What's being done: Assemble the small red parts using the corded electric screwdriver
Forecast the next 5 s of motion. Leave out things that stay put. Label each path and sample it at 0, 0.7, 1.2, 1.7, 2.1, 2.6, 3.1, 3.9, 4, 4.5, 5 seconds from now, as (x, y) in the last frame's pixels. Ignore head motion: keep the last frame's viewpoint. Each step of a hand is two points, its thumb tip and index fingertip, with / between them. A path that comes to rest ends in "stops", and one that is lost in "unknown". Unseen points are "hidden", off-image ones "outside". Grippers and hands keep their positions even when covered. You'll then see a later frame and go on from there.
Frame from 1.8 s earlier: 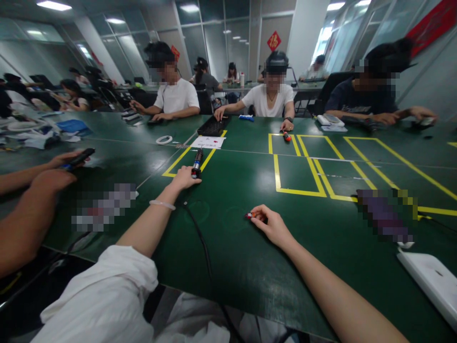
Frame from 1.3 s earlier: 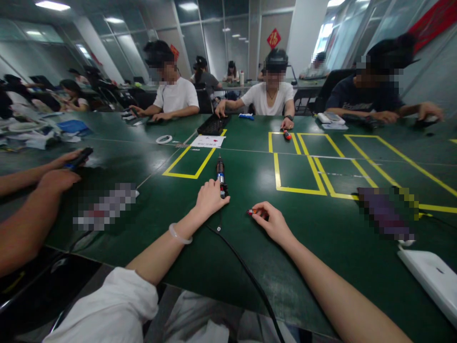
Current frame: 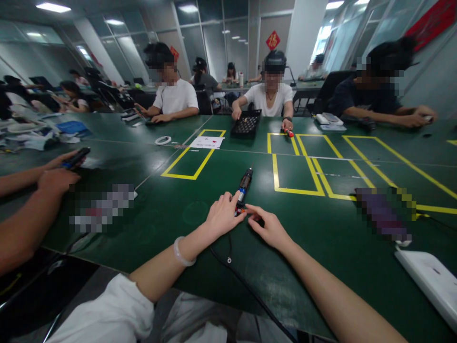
corded electric screwdriver: (243, 190) (197, 168) (191, 162) (189, 168) stops
small red part: (241, 211) hidden hidden (251, 220) (250, 216) (250, 213) (250, 211) (252, 209) (251, 209) stops
left hand: (245, 213)/(242, 194) (198, 181)/(192, 170) (190, 172)/(185, 173) (255, 212)/(259, 197) (252, 212)/(253, 212) (250, 215)/(250, 211) (249, 214)/(249, 209) (251, 212)/(251, 208) (250, 212)/(252, 208) (250, 211)/(251, 207) (246, 213)/(246, 216)
right hand: (251, 222)/(244, 206) (249, 223)/(241, 219) (249, 222)/(242, 219) (251, 217)/(248, 208) (250, 218)/(251, 214) (252, 211)/(253, 213) (251, 215)/(252, 210) (253, 210)/(253, 211) (253, 211)/(253, 210) (252, 214)/(254, 209) (251, 216)/(250, 213)

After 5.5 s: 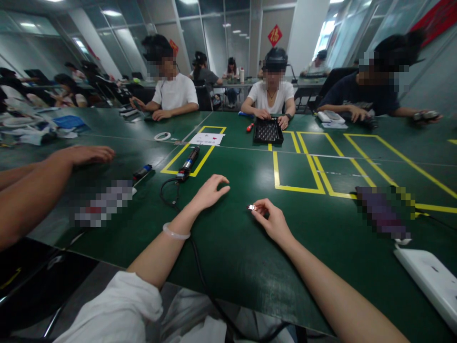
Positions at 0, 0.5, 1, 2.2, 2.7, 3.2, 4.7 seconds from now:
corded electric screwdriver: (189, 164) (191, 162) (213, 174) (244, 192) (243, 189) (213, 170) (191, 163)
small red part: (251, 208) (251, 210) (251, 209) (244, 210) (240, 208) hidden (249, 214)
left hand: (229, 188)/(230, 184) (190, 179)/(187, 171) (219, 190)/(212, 178) (242, 218)/(244, 195) (242, 211)/(242, 191) (212, 186)/(209, 172) (254, 210)/(259, 201)
right hand: (253, 211)/(253, 209) (254, 213)/(252, 210) (255, 211)/(253, 207) (252, 216)/(245, 210) (251, 220)/(244, 212) (251, 219)/(246, 216) (251, 216)/(249, 210)

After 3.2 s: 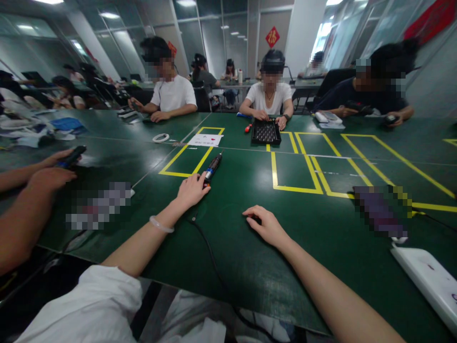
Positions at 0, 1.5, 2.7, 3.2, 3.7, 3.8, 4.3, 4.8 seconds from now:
corded electric screwdriver: (210, 171) (188, 164) (188, 164) (190, 158) (188, 162) (189, 163) (213, 178) (235, 192)
left hand: (210, 187)/(207, 173) (251, 211)/(256, 202) (248, 213)/(247, 208) (203, 178)/(200, 166) (192, 178)/(187, 170) (194, 179)/(188, 171) (220, 197)/(214, 186) (239, 219)/(237, 200)
right hand: (249, 219)/(243, 217) (248, 217)/(246, 210) stops

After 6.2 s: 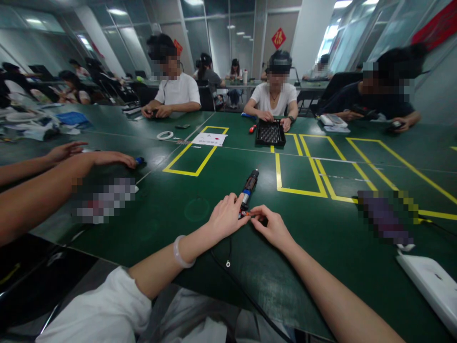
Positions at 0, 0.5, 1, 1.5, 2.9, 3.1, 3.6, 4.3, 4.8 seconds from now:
corded electric screwdriver: (247, 192) (228, 180) (196, 164) (194, 159) (195, 162) (195, 162) (195, 162) (214, 172) (227, 179)
small red part: (246, 213) hidden hidden hidden (256, 211) stops
left hand: (248, 216)/(245, 197) (228, 200)/(225, 184) (196, 177)/(191, 168) (193, 174)/(188, 170) (257, 212)/(255, 209) (256, 212)/(254, 210) (252, 207)/(253, 202) unknown
right hand: (253, 220)/(249, 214) (254, 220)/(250, 217) (253, 219)/(249, 219) (253, 219)/(249, 219) (258, 212)/(257, 210) stops

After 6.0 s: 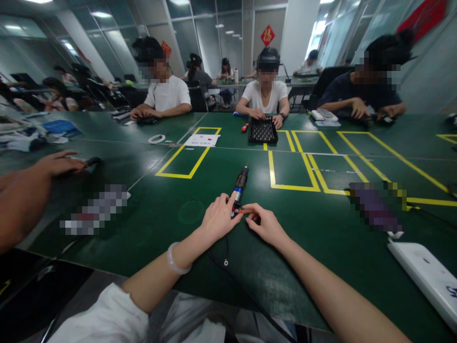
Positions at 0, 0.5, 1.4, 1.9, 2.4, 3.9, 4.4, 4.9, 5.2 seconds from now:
corded electric screwdriver: (239, 190) (210, 176) (183, 160) (178, 167) (178, 167) (178, 167) (178, 167) (190, 170) (196, 172)
left hand: (241, 214)/(237, 195) (213, 192)/(208, 178) (188, 172)/(186, 171) (247, 210)/(254, 202) (245, 206)/(244, 212) (246, 215)/(245, 209) (211, 184)/(211, 175) unknown
right hand: (248, 220)/(241, 209) (248, 220)/(242, 215) (246, 220)/(242, 219) (246, 217)/(244, 211) stops

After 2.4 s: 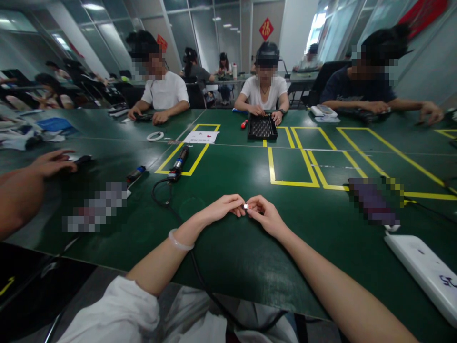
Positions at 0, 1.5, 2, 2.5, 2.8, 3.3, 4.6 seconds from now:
corded electric screwdriver: (179, 165) (179, 165) (179, 165) (190, 167) (196, 168) (232, 186) (218, 178)
left hand: (245, 201)/(245, 207) (246, 209)/(245, 204) (211, 180)/(211, 171) unknown

